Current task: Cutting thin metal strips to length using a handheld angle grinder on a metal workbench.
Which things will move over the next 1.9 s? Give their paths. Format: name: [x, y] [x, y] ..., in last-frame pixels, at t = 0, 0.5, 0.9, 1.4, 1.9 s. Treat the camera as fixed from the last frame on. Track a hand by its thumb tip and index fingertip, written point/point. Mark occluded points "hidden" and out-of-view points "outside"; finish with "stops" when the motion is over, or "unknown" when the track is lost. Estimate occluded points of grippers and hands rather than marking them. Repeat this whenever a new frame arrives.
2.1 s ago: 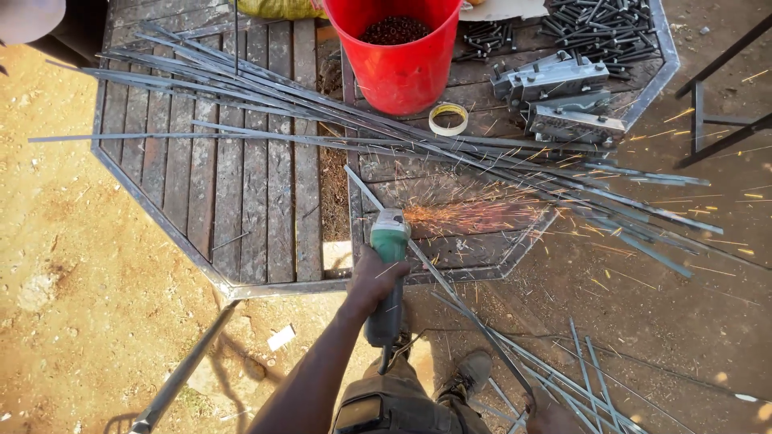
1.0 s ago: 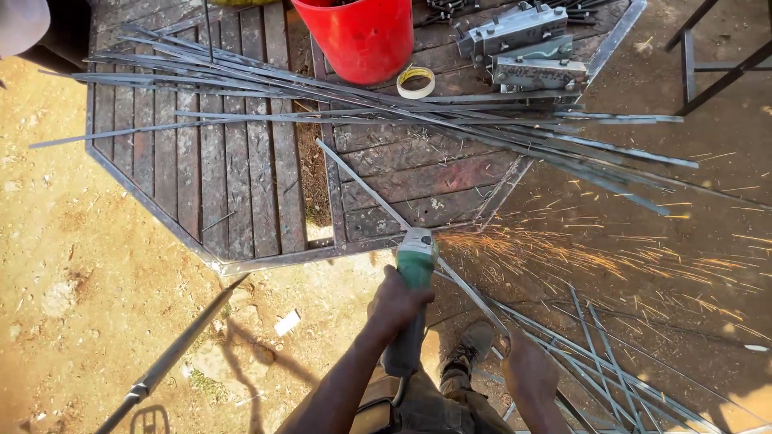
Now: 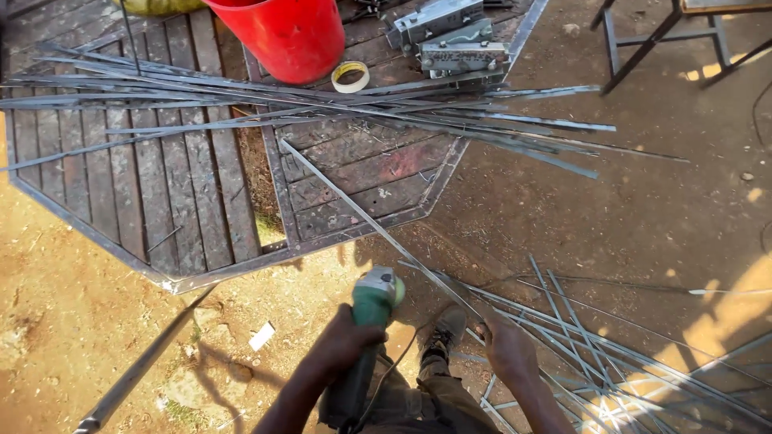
green angle grinder: [364, 338] [292, 303] [229, 293] [217, 265] [214, 266]
left hand: [385, 335]/[366, 321] [309, 291]/[293, 291] [246, 280]/[231, 286] [233, 267]/[218, 278] [228, 257]/[215, 266]
right hand: [480, 327]/[484, 327] [592, 356]/[588, 356] [534, 256]/[535, 245] [433, 126]/[437, 117] [440, 111]/[441, 113]

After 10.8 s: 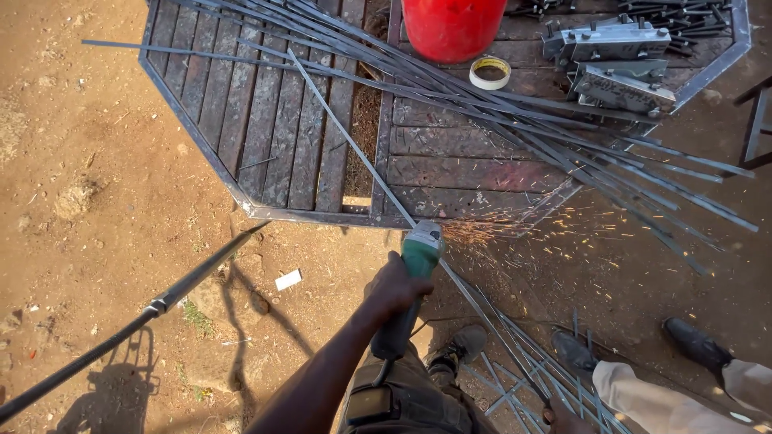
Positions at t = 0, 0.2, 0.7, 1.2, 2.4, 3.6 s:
green angle grinder: [409, 285] [418, 297] [431, 318] [417, 350] [337, 286] [326, 276]
long thin metal strip: [408, 219] [413, 227] [413, 228] [413, 220] [396, 205] [387, 143]
left hand: [433, 289]/[404, 268] [441, 303]/[414, 278] [457, 328]/[426, 294] [442, 359]/[417, 329] [358, 284]/[335, 274] [347, 274]/[325, 268]
right hand: [548, 402]/[551, 410] [547, 413]/[544, 406] [523, 373]/[526, 363] [506, 329]/[506, 341] [490, 302]/[488, 314] [453, 227]/[468, 216]

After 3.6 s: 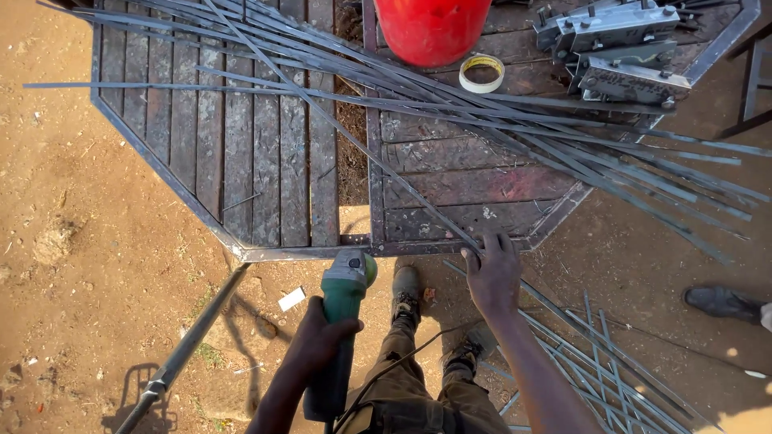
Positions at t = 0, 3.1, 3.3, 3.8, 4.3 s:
green angle grinder: [338, 328] [461, 320] [471, 330] [500, 358] [489, 395]
long thin metal strip: [380, 165] [409, 206] [415, 212] [431, 227] [432, 221]
left hand: [360, 324]/[335, 317] [489, 323]/[454, 300] [500, 334]/[462, 306] [529, 367]/[489, 326] [517, 413]/[488, 364]
right hand: [464, 249]/[478, 234] [602, 407]/[595, 407] [595, 397]/[592, 402] [567, 368]/[572, 380] [570, 350]/[568, 364]

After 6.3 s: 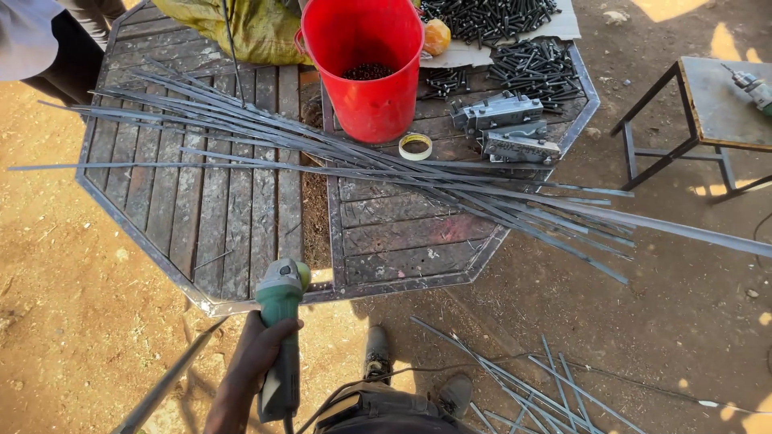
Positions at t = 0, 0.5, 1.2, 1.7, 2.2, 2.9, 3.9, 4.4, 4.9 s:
green angle grinder: [280, 332] [298, 316] [297, 319] [318, 302] [342, 258] [361, 286] [381, 354] [327, 316] [258, 326]
left hand: [301, 322]/[279, 320] [319, 308]/[297, 300] [318, 312]/[298, 301] [336, 296]/[316, 286] [358, 256]/[338, 249] [379, 283]/[355, 274] [401, 357]/[379, 335] [340, 335]/[315, 330] [277, 332]/[255, 339]

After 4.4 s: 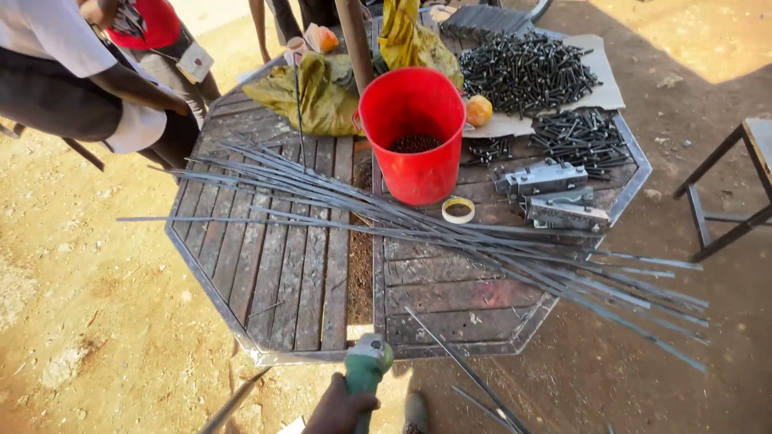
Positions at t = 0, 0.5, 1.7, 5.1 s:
green angle grinder: [364, 380] [298, 383] [292, 345] [417, 365]
left hand: [376, 402]/[352, 393] [315, 392]/[294, 397] [307, 362]/[290, 353] [446, 360]/[407, 344]

